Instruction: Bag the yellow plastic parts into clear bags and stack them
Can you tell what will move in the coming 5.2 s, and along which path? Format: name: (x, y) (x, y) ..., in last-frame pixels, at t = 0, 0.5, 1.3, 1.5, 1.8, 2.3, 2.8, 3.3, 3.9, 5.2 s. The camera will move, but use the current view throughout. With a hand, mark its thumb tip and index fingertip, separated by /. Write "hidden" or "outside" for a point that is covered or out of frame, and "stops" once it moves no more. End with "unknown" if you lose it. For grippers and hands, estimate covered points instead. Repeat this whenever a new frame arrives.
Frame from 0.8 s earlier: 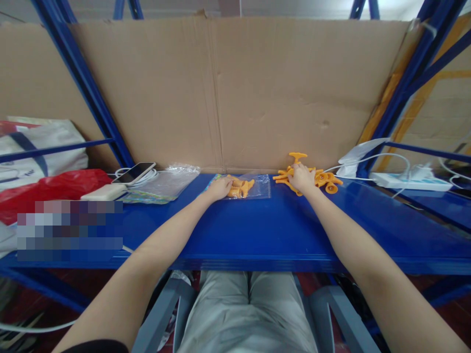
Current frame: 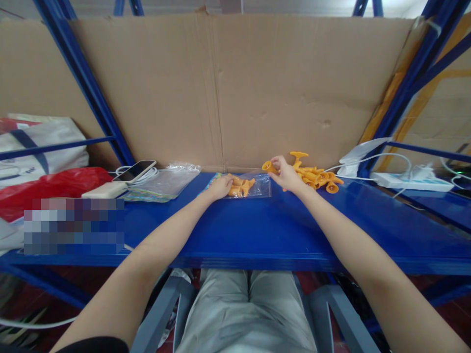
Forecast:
yellow T-shaped plastic part: (274, 169) (267, 188) (262, 185) (263, 182) (259, 182) (258, 182) (259, 185) (260, 181) (256, 184) (255, 187)
right hand: (269, 173)/(267, 161) (267, 188)/(261, 183) (268, 186)/(267, 187) (268, 183)/(267, 183) (263, 185)/(261, 184) (259, 184)/(259, 184) (266, 183)/(262, 175) (267, 177)/(265, 173) (261, 181)/(263, 177) (261, 186)/(260, 182)

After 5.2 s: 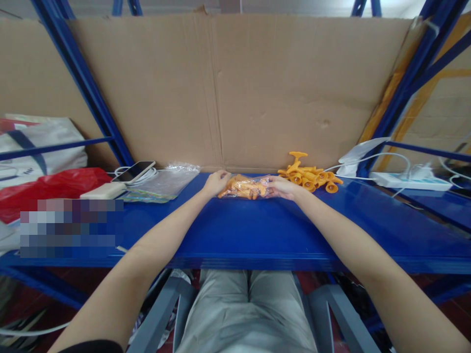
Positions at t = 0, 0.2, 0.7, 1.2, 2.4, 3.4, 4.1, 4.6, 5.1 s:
clear plastic bag of yellow parts: (241, 186) (242, 187) (243, 187) (244, 186) (243, 190) (247, 195) (245, 203) stops
right hand: (261, 185)/(259, 182) (259, 187)/(258, 183) (257, 189)/(258, 187) (253, 187)/(253, 189) (265, 184)/(267, 186) (264, 184)/(269, 184) (260, 182)/(263, 183) (260, 184)/(262, 182) (266, 186)/(267, 182)

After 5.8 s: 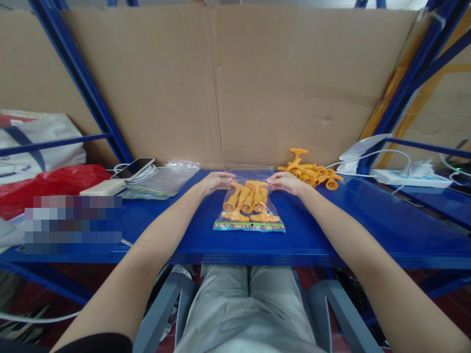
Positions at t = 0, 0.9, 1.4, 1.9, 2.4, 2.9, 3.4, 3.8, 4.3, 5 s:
left hand: (234, 181)/(234, 177) (234, 179)/(234, 177) (234, 182)/(234, 177) (235, 183)/(234, 181) (233, 181)/(236, 181) (229, 183)/(235, 186) (228, 183)/(235, 187) (228, 179)/(235, 183) (228, 175)/(237, 178) (234, 178)/(242, 181)
right hand: (265, 182)/(269, 180) (265, 180)/(268, 179) (267, 183)/(267, 179) (270, 183)/(268, 181) (274, 184)/(271, 182) (276, 185)/(273, 185) (274, 183)/(273, 186) (262, 181)/(271, 187) (259, 183)/(261, 183) (256, 188)/(255, 187)

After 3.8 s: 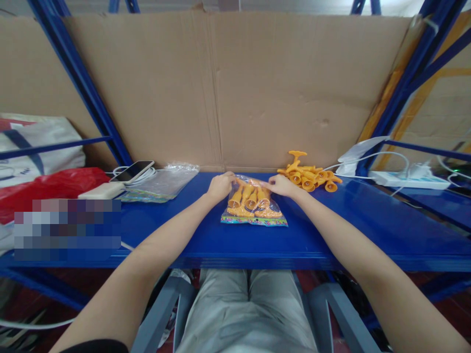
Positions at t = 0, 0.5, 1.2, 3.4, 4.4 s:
clear plastic bag of yellow parts: (252, 201) (248, 204) (249, 208) (359, 184) (357, 182)
right hand: (261, 183)/(270, 189) (258, 185)/(261, 185) (256, 190)/(254, 189) (352, 181)/(355, 180) (346, 180)/(359, 181)

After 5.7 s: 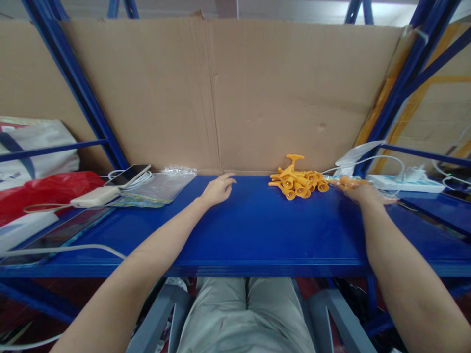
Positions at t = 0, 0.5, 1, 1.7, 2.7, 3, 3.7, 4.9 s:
empty clear plastic bag: (163, 186) (163, 186) (163, 186) (163, 186) (162, 187) (161, 186) (210, 167) (228, 184)
left hand: (229, 185)/(237, 184) (229, 185)/(237, 185) (229, 186)/(237, 185) (205, 186)/(207, 180) (192, 189)/(191, 185) (193, 188)/(193, 184) (212, 179)/(224, 172) (226, 191)/(233, 190)

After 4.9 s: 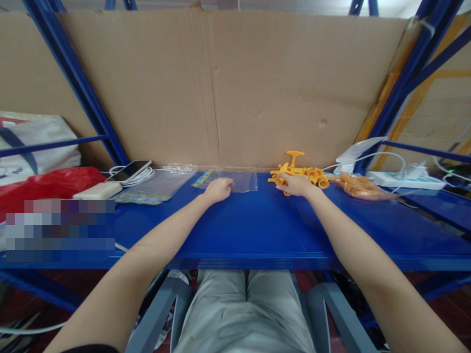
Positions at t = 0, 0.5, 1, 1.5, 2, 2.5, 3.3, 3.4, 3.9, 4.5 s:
yellow T-shaped plastic part: hidden (281, 177) (283, 174) (267, 179) (265, 183) (266, 182) (266, 180) (265, 181) stops
left hand: (226, 187)/(233, 187) (228, 188)/(233, 188) (228, 187)/(232, 189) (227, 188)/(233, 189) (239, 190)/(248, 186) (244, 192)/(251, 191) (250, 194)/(250, 193) (248, 192)/(247, 192) (249, 193)/(243, 191) (247, 193)/(240, 192)
right hand: (277, 185)/(277, 177) (280, 181)/(279, 177) (287, 171)/(280, 168) (280, 174)/(270, 174) (278, 182)/(267, 178) (273, 178)/(270, 176) (269, 178)/(268, 175) stops

